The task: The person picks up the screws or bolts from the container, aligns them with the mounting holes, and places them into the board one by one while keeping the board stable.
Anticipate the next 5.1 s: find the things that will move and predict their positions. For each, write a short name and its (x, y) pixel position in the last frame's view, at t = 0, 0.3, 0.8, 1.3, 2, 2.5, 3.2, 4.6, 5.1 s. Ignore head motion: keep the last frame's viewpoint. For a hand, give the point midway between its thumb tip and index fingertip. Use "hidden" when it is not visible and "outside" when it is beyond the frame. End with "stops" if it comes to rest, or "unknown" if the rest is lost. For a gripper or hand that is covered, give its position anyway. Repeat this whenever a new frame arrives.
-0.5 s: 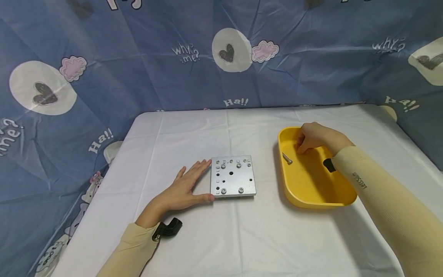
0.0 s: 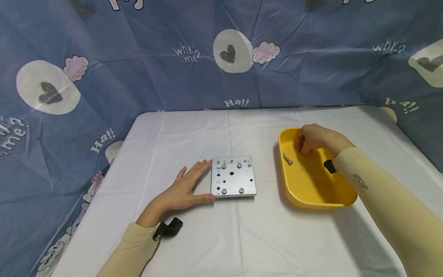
small thin silver screw: hidden hidden (297, 152) (297, 152) (297, 152) (297, 151) (297, 152) (283, 149) (274, 148)
right hand: (298, 152) (300, 152) (300, 154) (299, 155) (300, 154) (299, 155) (299, 155) (280, 146) (270, 146)

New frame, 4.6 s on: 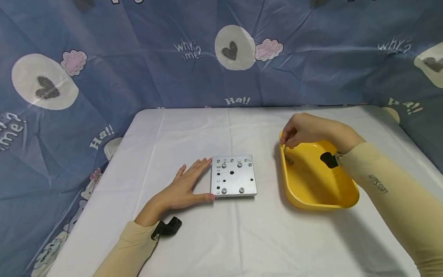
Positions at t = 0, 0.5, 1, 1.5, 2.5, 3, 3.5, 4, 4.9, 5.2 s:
small thin silver screw: (284, 148) (276, 148) (270, 153) (256, 165) (251, 175) (251, 176) stops
right hand: (281, 146) (271, 146) (264, 151) (253, 162) (248, 171) (247, 173) (247, 174) (247, 174) (252, 169) (261, 160)

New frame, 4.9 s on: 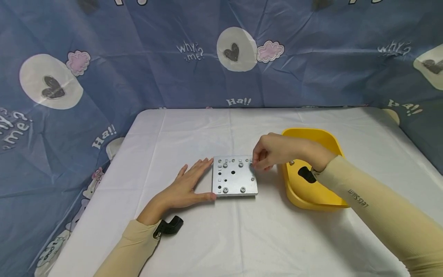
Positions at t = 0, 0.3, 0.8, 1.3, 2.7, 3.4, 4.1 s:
large silver socket-head bolt: (291, 162) (291, 162) (291, 162) (291, 162) (291, 158) (296, 160) (302, 160)
right hand: (254, 169) (262, 160) (284, 149) (291, 159) (293, 160) (300, 162) (304, 163)

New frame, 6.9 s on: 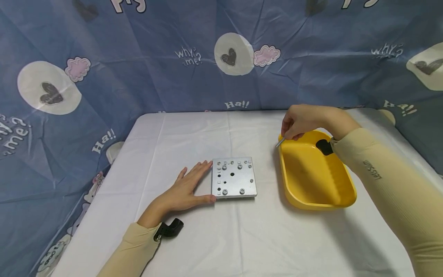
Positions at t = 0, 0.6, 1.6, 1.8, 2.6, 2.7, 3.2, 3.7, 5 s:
large silver socket-head bolt: (280, 142) (267, 144) (244, 157) (242, 160) (233, 168) (232, 169) stops
right hand: (280, 140) (267, 140) (245, 151) (242, 154) (232, 162) (231, 162) (229, 163) (228, 164) (228, 166)

